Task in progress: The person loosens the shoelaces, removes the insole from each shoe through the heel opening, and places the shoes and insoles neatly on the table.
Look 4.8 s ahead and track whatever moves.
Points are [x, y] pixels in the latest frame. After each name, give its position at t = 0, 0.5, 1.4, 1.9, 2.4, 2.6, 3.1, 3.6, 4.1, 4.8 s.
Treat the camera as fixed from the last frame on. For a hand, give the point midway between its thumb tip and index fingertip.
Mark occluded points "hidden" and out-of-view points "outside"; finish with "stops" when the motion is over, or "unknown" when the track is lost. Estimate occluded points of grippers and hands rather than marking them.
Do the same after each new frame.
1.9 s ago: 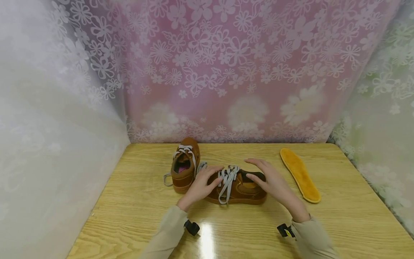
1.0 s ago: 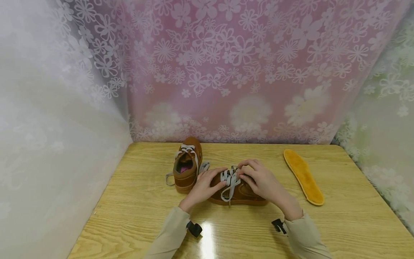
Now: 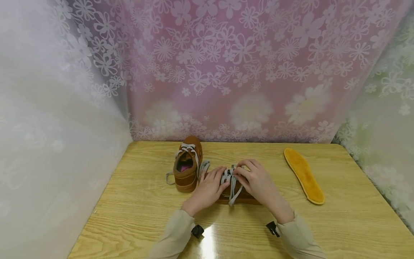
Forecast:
right hand: [238, 175] [241, 169] [244, 169] [241, 173] [250, 163] [255, 161] [241, 170] [248, 165] [246, 167] [248, 157]

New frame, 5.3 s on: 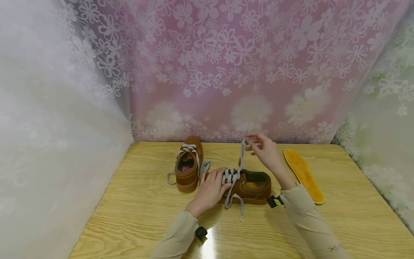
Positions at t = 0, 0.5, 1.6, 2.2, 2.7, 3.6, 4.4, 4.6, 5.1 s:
right hand: [251, 139] [246, 163] [241, 184] [237, 191] [238, 179] [245, 168] [243, 168] [253, 160] [274, 157]

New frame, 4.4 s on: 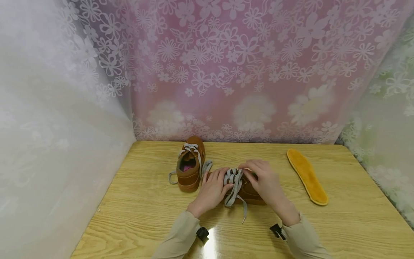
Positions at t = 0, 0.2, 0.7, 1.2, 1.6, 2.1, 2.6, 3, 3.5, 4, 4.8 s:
right hand: [246, 169] [256, 161] [277, 158] [249, 170] [248, 171] [257, 172] [249, 180] [241, 184] [253, 155] [239, 172] [254, 148]

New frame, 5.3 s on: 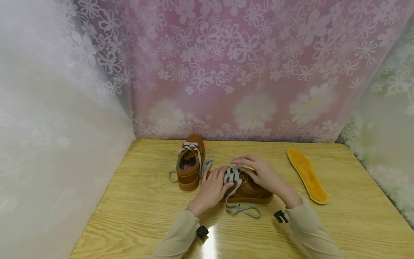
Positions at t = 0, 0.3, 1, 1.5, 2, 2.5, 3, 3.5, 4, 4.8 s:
right hand: [240, 166] [240, 172] [250, 149] [251, 160] [258, 167] [256, 173] [256, 177] [253, 179] [257, 184] [251, 173]

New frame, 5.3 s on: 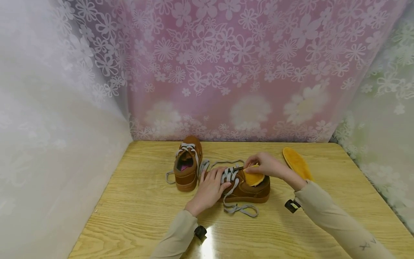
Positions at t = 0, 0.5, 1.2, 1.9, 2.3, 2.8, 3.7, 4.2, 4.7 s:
orange insole: [253, 177] [258, 177] [252, 176] [251, 177] [255, 176] [269, 171] [285, 164] [279, 180] [278, 178]
right hand: [249, 170] [269, 166] [261, 184] [267, 178] [276, 174] [284, 170] [289, 169] [279, 181] [283, 184]

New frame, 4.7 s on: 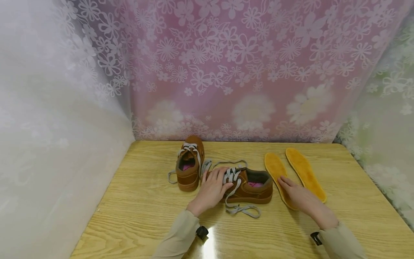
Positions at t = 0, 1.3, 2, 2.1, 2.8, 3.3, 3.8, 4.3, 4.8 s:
left hand: [235, 175] [235, 175] [236, 175] [237, 175] [240, 178] [240, 186] [234, 201] [230, 205] [223, 203]
right hand: [286, 185] [246, 168] [250, 172] [251, 173] [260, 177] [263, 177] [263, 182] [260, 185] [252, 188]

